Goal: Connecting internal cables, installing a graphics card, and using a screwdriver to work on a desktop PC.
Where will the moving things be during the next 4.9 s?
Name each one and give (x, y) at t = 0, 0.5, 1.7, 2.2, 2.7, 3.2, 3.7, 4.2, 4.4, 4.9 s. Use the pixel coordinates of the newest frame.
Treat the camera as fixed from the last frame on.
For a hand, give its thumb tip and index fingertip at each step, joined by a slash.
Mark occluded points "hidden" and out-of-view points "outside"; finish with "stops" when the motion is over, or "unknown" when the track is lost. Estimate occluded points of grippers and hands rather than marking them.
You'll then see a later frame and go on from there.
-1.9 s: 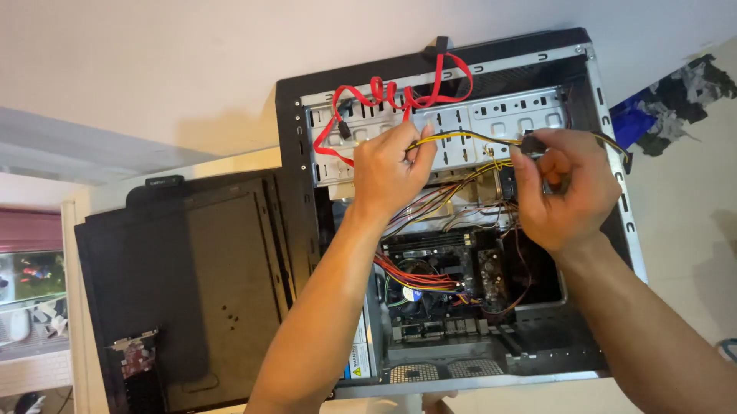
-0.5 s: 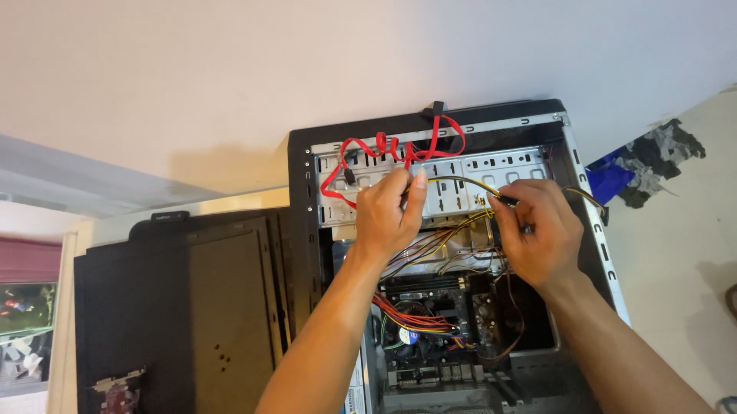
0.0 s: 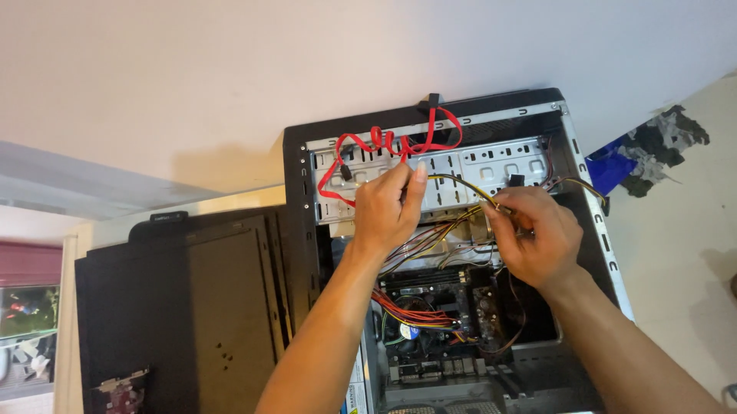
yellow and black CPU power cable: (461, 181) (456, 178) (455, 181) (453, 189) (446, 187) (452, 219) (477, 302) (477, 331) (476, 325) (472, 323)
left hand: (423, 172)/(410, 198) (420, 171)/(407, 196) (422, 177)/(407, 193) (419, 173)/(404, 201) (415, 173)/(398, 199) (436, 192)/(412, 212) (477, 279)/(451, 278) (491, 324)/(470, 313) (484, 311)/(468, 305) (479, 316)/(470, 301)
right hand: (488, 204)/(497, 194) (479, 211)/(496, 193) (480, 202)/(488, 190) (474, 219)/(488, 209) (469, 211)/(472, 201) (456, 244)/(465, 245) (479, 336)/(475, 336) (461, 356)/(457, 352) (458, 363)/(457, 361) (452, 350)/(445, 346)

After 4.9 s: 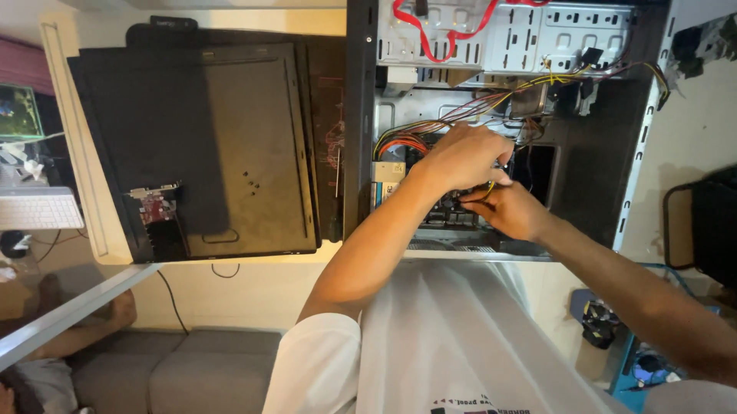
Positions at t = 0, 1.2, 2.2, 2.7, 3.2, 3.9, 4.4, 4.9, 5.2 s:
yellow and black CPU power cable: (491, 187) (476, 191) (474, 193) (474, 193) (475, 186) (476, 175) (454, 190) (443, 193) (452, 182)
left hand: (505, 181)/(499, 169) (487, 185)/(491, 174) (486, 188)/(488, 174) (486, 187)/(484, 173) (485, 187)/(482, 172) (486, 141)/(484, 126) (493, 128)/(490, 112) (490, 123)/(486, 110) (485, 108)/(479, 97)
right hand: (462, 207)/(457, 203) (463, 201)/(462, 202) (460, 206)/(462, 206) (463, 206)/(467, 208) (466, 208)/(481, 212) (485, 210)/(474, 208) (479, 238)/(462, 231) (469, 241)/(462, 243) (472, 219)/(456, 217)

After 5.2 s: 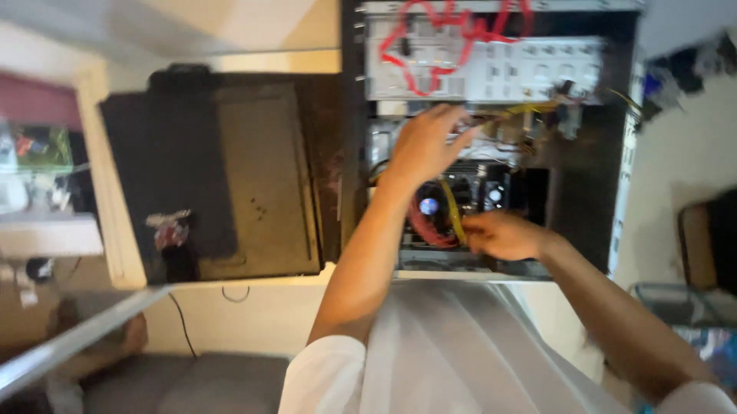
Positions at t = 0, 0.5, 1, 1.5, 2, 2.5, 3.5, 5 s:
yellow and black CPU power cable: (449, 204) (460, 197) stops
multicolored SATA power cable bundle: (507, 113) (502, 122) (502, 117) (506, 117) (510, 115) (525, 110) (515, 103) (516, 109)
left hand: (476, 134)/(469, 124) (472, 137)/(467, 130) (478, 145)/(473, 135) (481, 146)/(478, 136) (482, 149)/(476, 138) (505, 119)/(502, 111) (497, 119)/(486, 110) (513, 137)/(499, 132)
right hand: (472, 240)/(456, 238) (470, 242)/(474, 240) (476, 244)/(466, 229) (477, 224)/(484, 229) (477, 225)/(481, 225) (495, 188)/(500, 192) (629, 90)/(639, 82) (539, 114)/(552, 104)

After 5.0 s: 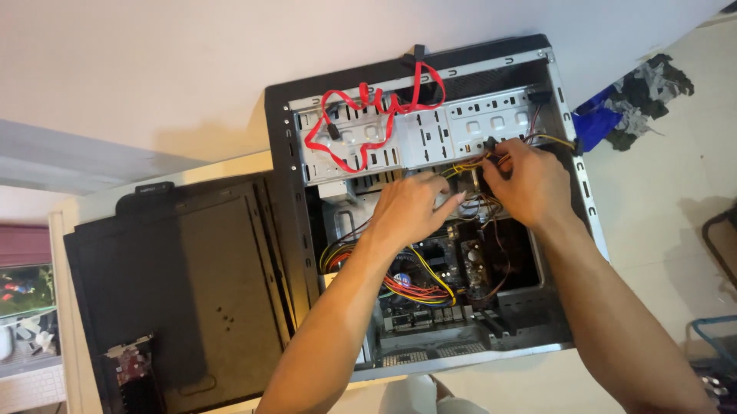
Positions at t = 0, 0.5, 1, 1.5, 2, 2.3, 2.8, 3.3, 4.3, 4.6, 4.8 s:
multicolored SATA power cable bundle: (463, 167) (464, 165) (467, 164) (466, 166) (467, 179) (473, 180) (482, 199) (474, 201) (472, 212) (472, 209) (465, 221)
left hand: (459, 196)/(447, 193) (454, 181)/(443, 182) (458, 167)/(450, 159) (455, 171)/(461, 169) (449, 162)/(457, 163) (451, 166)/(464, 174) (460, 185)/(448, 221) (451, 185)/(444, 204) (458, 187)/(461, 179) (467, 198)/(462, 182) (467, 188)/(465, 223)
right hand: (487, 167)/(498, 155) (483, 163)/(497, 150) (472, 162)/(486, 147) (467, 180)/(478, 147) (509, 134)/(489, 153) (504, 140)/(515, 98) (513, 127)/(487, 139) (488, 176)/(476, 160) (495, 198)/(486, 218) (481, 205)/(479, 227) (482, 220)/(460, 229)

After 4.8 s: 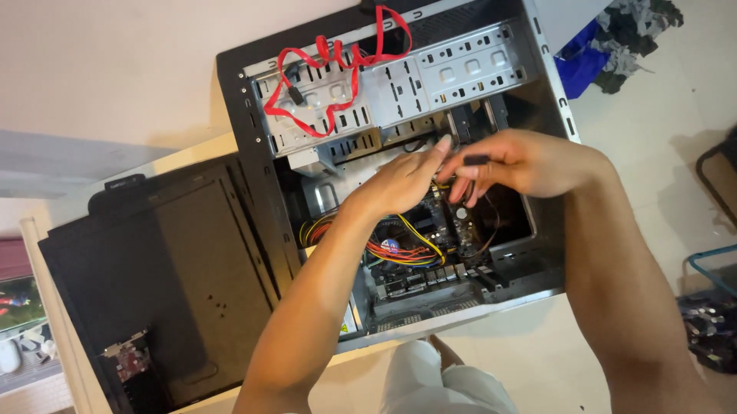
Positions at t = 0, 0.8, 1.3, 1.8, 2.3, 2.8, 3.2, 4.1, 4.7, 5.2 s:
multicolored SATA power cable bundle: (443, 176) (448, 164) (431, 155) (443, 167) (440, 168) (440, 167) (441, 166) (445, 164) (452, 173) (453, 174)
left hand: (441, 140)/(444, 180) (446, 133)/(448, 151) (409, 113)/(411, 105) (432, 140)/(432, 143) (428, 142)/(428, 142) (428, 143)/(430, 144) (428, 144)/(430, 143) (437, 145)/(436, 141) (446, 172)/(453, 173) (448, 189)/(446, 188)
right hand: (461, 172)/(440, 186) (463, 193)/(444, 202) (462, 157)/(467, 173) (465, 168)/(471, 190) (457, 167)/(463, 177) (460, 168)/(463, 180) (457, 165)/(464, 176) (458, 167)/(467, 173) (450, 175)/(452, 150) (468, 162)/(470, 134)

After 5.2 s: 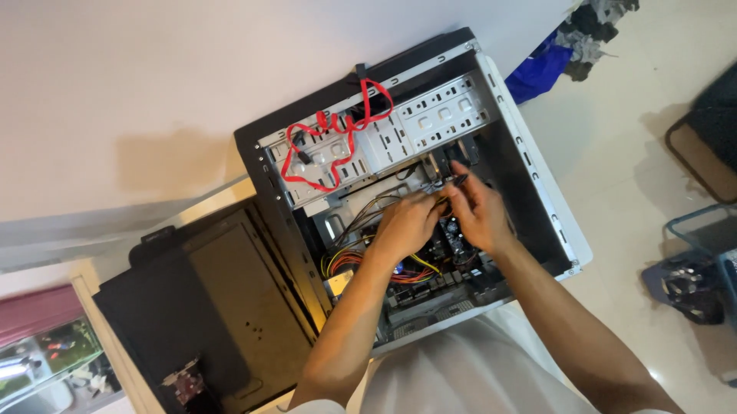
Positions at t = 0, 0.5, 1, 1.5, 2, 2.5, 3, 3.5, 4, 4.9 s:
left hand: (440, 213)/(438, 210) (439, 223)/(434, 209) (436, 224)/(425, 202) (440, 225)/(433, 195) stops
right hand: (453, 190)/(452, 166) (477, 186)/(474, 197) (468, 187)/(475, 182) (470, 195)/(478, 188) (475, 195)/(481, 192) (468, 184)/(475, 185) (471, 193)/(473, 190) (468, 190)/(473, 186) (471, 185)/(473, 190) (458, 199)/(469, 201)

